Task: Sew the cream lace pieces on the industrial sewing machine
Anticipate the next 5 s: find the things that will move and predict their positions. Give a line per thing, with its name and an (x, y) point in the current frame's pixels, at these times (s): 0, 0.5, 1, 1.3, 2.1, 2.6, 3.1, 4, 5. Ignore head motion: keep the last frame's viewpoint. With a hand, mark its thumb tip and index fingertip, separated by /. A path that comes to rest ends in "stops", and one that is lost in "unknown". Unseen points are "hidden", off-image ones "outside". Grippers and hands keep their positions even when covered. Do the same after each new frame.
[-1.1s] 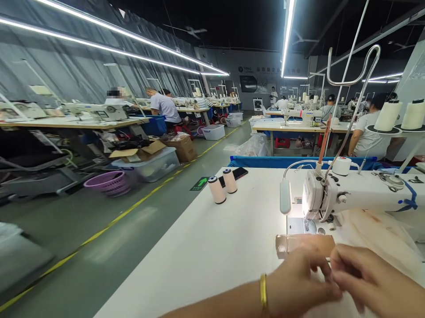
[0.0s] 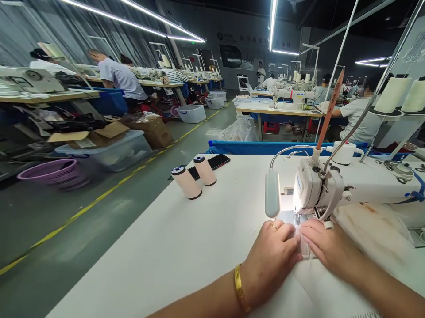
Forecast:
sheer cream lace piece: (304, 252) (305, 249) (306, 247) (303, 241) (305, 228) (307, 226) (307, 226) (303, 240) (303, 234)
left hand: (298, 254)/(299, 247) (299, 251)/(302, 240) (299, 251)/(302, 239) (296, 243)/(302, 239) (297, 231)/(295, 236) (298, 233)/(295, 236) (293, 232)/(293, 240) (292, 246)/(300, 254) (291, 237)/(298, 241)
right hand: (309, 235)/(300, 239) (311, 230)/(303, 233) (312, 231)/(301, 231) (303, 266)/(311, 256) (313, 228)/(306, 241) (313, 222)/(304, 227) (313, 221)/(308, 233) (305, 267)/(313, 266) (306, 248)/(313, 253)

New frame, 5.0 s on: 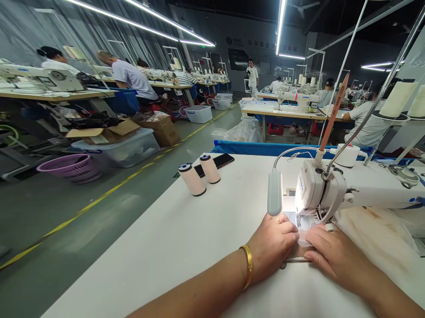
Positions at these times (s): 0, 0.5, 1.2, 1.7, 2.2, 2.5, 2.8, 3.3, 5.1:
sheer cream lace piece: (303, 236) (303, 233) (298, 228) (295, 228) (299, 235) (298, 232) (296, 230) (294, 222) hidden
left hand: (291, 238)/(299, 243) (291, 235)/(297, 241) (299, 237)/(293, 225) (295, 258)/(294, 256) (296, 250)/(293, 258) (293, 246)/(294, 252) (293, 252)/(298, 258) (290, 242)/(297, 245) (212, 196)/(209, 195)
right hand: (307, 250)/(313, 255) (309, 244)/(310, 247) (309, 242)/(302, 237) (310, 245)/(298, 237) (314, 248)/(311, 257) (314, 245)/(310, 255) (314, 244)/(301, 245) (311, 236)/(300, 228) (308, 237)/(299, 227)

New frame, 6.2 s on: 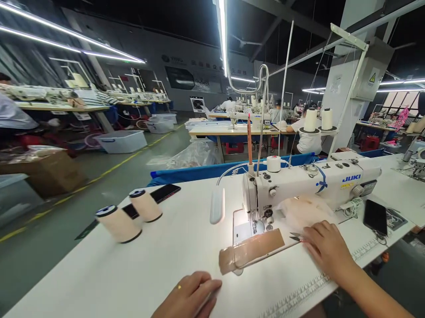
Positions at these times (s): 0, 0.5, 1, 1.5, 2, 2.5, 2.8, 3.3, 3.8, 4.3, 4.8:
sheer cream lace piece: hidden (308, 221) (289, 246) (284, 263) (265, 265) (267, 273) (260, 270) (258, 264) (257, 279) (260, 285) (248, 294)
red and black thread snips: (300, 238) (301, 239) hidden hidden hidden hidden hidden (306, 243) (344, 230) (344, 224) (344, 224)
right hand: (308, 237)/(305, 237) (315, 221)/(312, 225) (294, 250)/(287, 256) (304, 248)/(296, 231) (312, 206)/(303, 199) (310, 263)/(306, 262) (310, 252)/(304, 249) (317, 241)/(298, 236) (352, 230)/(342, 230) (286, 282)/(279, 279) (269, 277)/(267, 277)

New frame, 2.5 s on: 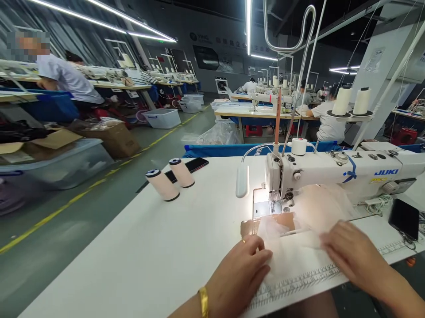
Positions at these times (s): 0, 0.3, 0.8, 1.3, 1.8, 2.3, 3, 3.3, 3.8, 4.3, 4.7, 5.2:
sheer cream lace piece: (282, 247) (276, 244) (274, 239) (273, 251) (276, 256) (265, 261) (231, 267) (246, 268) (255, 270) (268, 246) (263, 245) (265, 244)
red and black thread snips: hidden hidden (321, 229) (361, 224) (365, 217) stops
left hand: (261, 263)/(266, 270) (260, 265)/(265, 270) (263, 263)/(266, 268) (259, 265)/(261, 275) (265, 266)/(263, 263) (256, 256)/(254, 266) (225, 260)/(221, 265) (242, 266)/(243, 269) (227, 280)/(210, 306) (266, 241)/(259, 242) (269, 236)/(261, 233) (268, 235)/(259, 248)
right hand: (326, 248)/(322, 247) (324, 238)/(318, 234) (332, 229)/(313, 221) (371, 226)/(359, 224) (300, 259)/(293, 256) (284, 251)/(282, 251) (339, 206)/(334, 196) (296, 250)/(289, 239) (273, 246)/(274, 245) (287, 253)/(282, 247) (261, 240)/(264, 235) (263, 231)/(270, 234)

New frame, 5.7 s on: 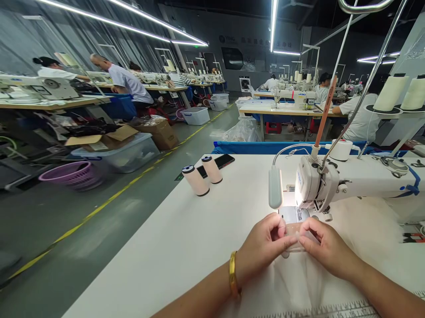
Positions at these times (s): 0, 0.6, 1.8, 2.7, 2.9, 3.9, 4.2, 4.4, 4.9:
sheer cream lace piece: (299, 254) (299, 254) (299, 263) (297, 245) (299, 246) (303, 244) stops
left hand: (297, 242)/(280, 239) (300, 239)/(292, 250) (300, 242)/(293, 246) unknown
right hand: (299, 238)/(305, 243) (298, 237)/(303, 243) (300, 237)/(304, 246) (301, 229)/(299, 226) (302, 228)/(300, 227) (313, 226)/(303, 231) (312, 225)/(302, 225) stops

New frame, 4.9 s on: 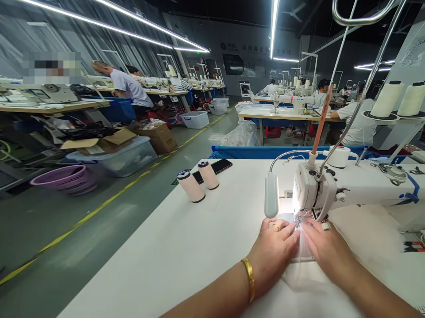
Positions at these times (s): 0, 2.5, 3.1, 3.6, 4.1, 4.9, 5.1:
sheer cream lace piece: (302, 252) hidden hidden (305, 258) (304, 243) (306, 231) (306, 233)

